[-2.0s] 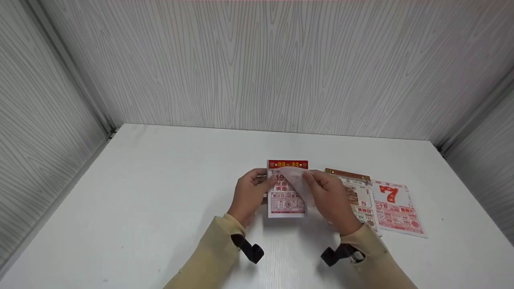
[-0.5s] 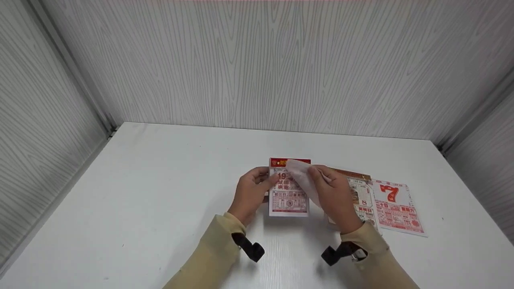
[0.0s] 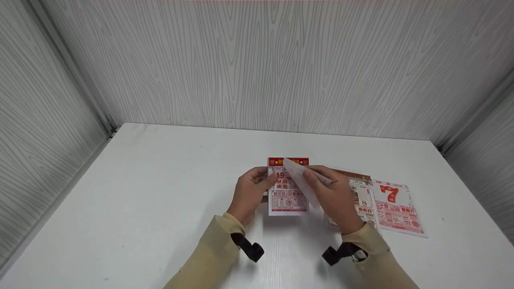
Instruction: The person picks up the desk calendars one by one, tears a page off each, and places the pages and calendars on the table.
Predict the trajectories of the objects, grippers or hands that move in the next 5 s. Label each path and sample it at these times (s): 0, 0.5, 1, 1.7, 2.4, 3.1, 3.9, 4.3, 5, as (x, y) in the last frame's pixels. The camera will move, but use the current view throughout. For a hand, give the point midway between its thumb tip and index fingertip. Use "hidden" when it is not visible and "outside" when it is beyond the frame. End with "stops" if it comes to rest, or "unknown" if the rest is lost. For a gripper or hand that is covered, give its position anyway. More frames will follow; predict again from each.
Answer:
thin small calendar page with red print: (301, 179) (294, 179) (296, 178) (299, 177) (299, 177) (304, 173) (298, 181) (289, 178) (301, 176)
right hand: (298, 167) (288, 176) (293, 171) (298, 169) (298, 168) (306, 164) (290, 174) (284, 183) (302, 169)

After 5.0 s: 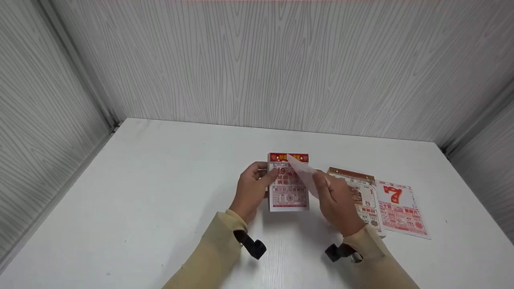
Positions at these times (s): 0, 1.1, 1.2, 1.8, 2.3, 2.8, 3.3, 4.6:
thin small calendar page with red print: (305, 174) (318, 171) (311, 174) (298, 176) (311, 165) (320, 163) (325, 165) (322, 171)
right hand: (307, 168) (325, 171) (308, 168) (291, 177) (309, 162) (318, 156) (324, 153) (306, 164)

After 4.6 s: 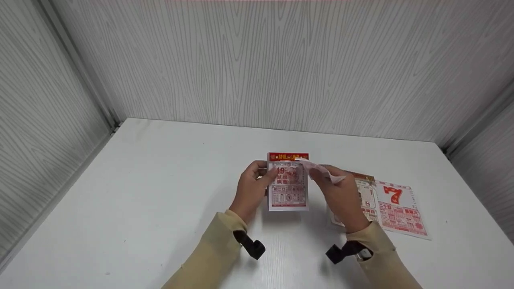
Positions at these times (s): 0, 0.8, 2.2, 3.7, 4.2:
small tear-off calendar with red header: (288, 182) (287, 182) (280, 178) (259, 189) (250, 191)
thin small calendar page with red print: (322, 171) (327, 162) (331, 163) (309, 174) (307, 177)
left hand: (273, 162) (271, 161) (266, 158) (247, 169) (235, 170)
right hand: (306, 164) (322, 154) (325, 154) (314, 165) (314, 166)

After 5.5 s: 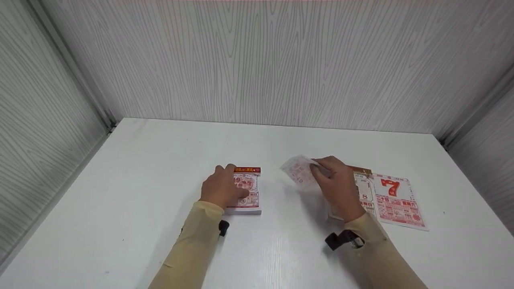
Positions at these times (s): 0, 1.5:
thin small calendar page with red print: (303, 172) (282, 193)
right hand: (305, 160) (281, 195)

